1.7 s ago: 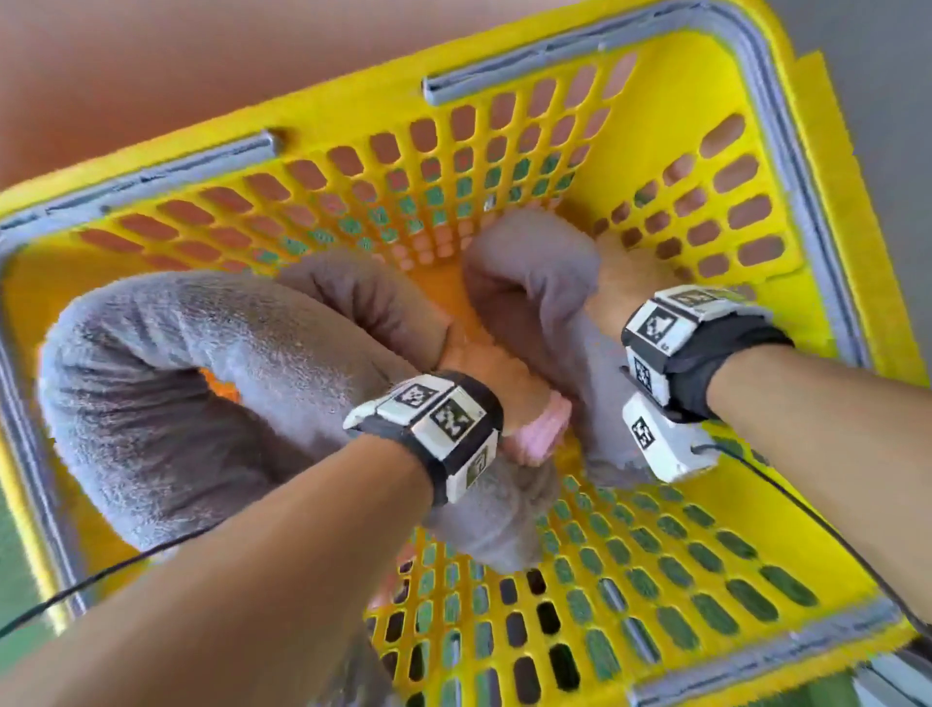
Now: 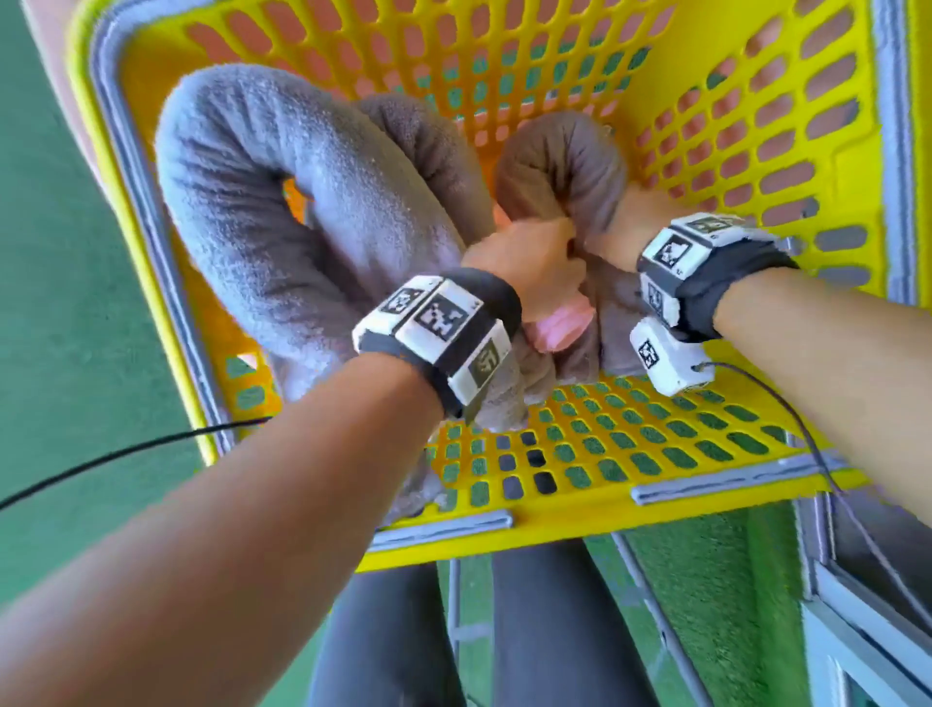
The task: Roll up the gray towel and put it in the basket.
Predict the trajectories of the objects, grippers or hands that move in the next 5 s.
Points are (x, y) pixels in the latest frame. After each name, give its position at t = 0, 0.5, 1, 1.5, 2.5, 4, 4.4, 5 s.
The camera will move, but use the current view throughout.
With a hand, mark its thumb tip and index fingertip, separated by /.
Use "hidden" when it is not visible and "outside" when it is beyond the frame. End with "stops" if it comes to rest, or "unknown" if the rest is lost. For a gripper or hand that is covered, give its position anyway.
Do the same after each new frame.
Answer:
rolled gray towel: (313, 241) (354, 253) (478, 183) (539, 176) stops
rolled gray towel: (437, 175) (437, 175) (437, 175) (421, 246) (648, 187) stops
rolled gray towel: (571, 219) (506, 186) stops
rolled pink towel: (558, 321) (558, 321) (558, 321) (558, 321) (424, 271) (441, 248) (431, 251) (422, 256)
left hand: (580, 257)/(568, 245) (327, 316)/(229, 299) (469, 240)/(388, 220) (403, 255)/(307, 211) (377, 287)/(316, 278) (412, 268)/(351, 263) (377, 276)/(348, 275) (433, 254)/(444, 271)
right hand: (593, 239)/(617, 220) (376, 321)/(458, 249) (517, 232)/(552, 213) (487, 257)/(533, 230) (426, 287)/(457, 275) (453, 276)/(493, 250) (456, 275)/(503, 240) (445, 242)/(465, 241)

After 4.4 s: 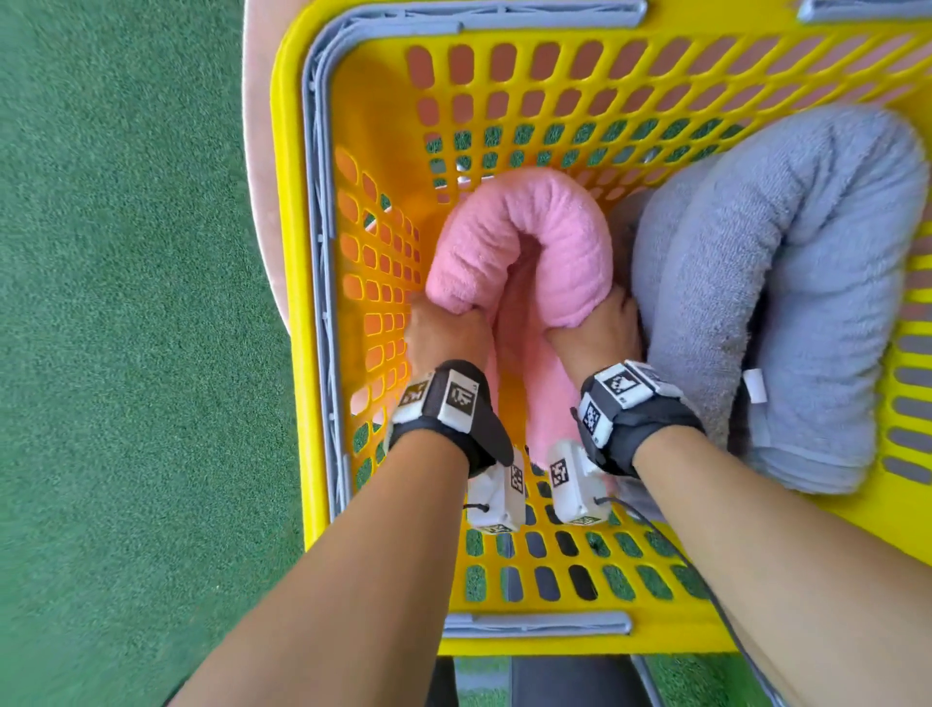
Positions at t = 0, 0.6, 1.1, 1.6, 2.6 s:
rolled gray towel: (779, 292) (779, 292) (779, 292) (761, 286) (523, 308)
rolled pink towel: (521, 292) (518, 296) (522, 296) (516, 313) hidden
left hand: (472, 309)/(436, 300) (530, 297)/(528, 312) (534, 311)/(539, 315) (768, 353)/(654, 329) (488, 352)/(420, 330)
right hand: (549, 322)/(602, 297) (556, 291)/(573, 293) (585, 299)/(579, 294) (766, 332)/(870, 299) (627, 281)/(671, 270)

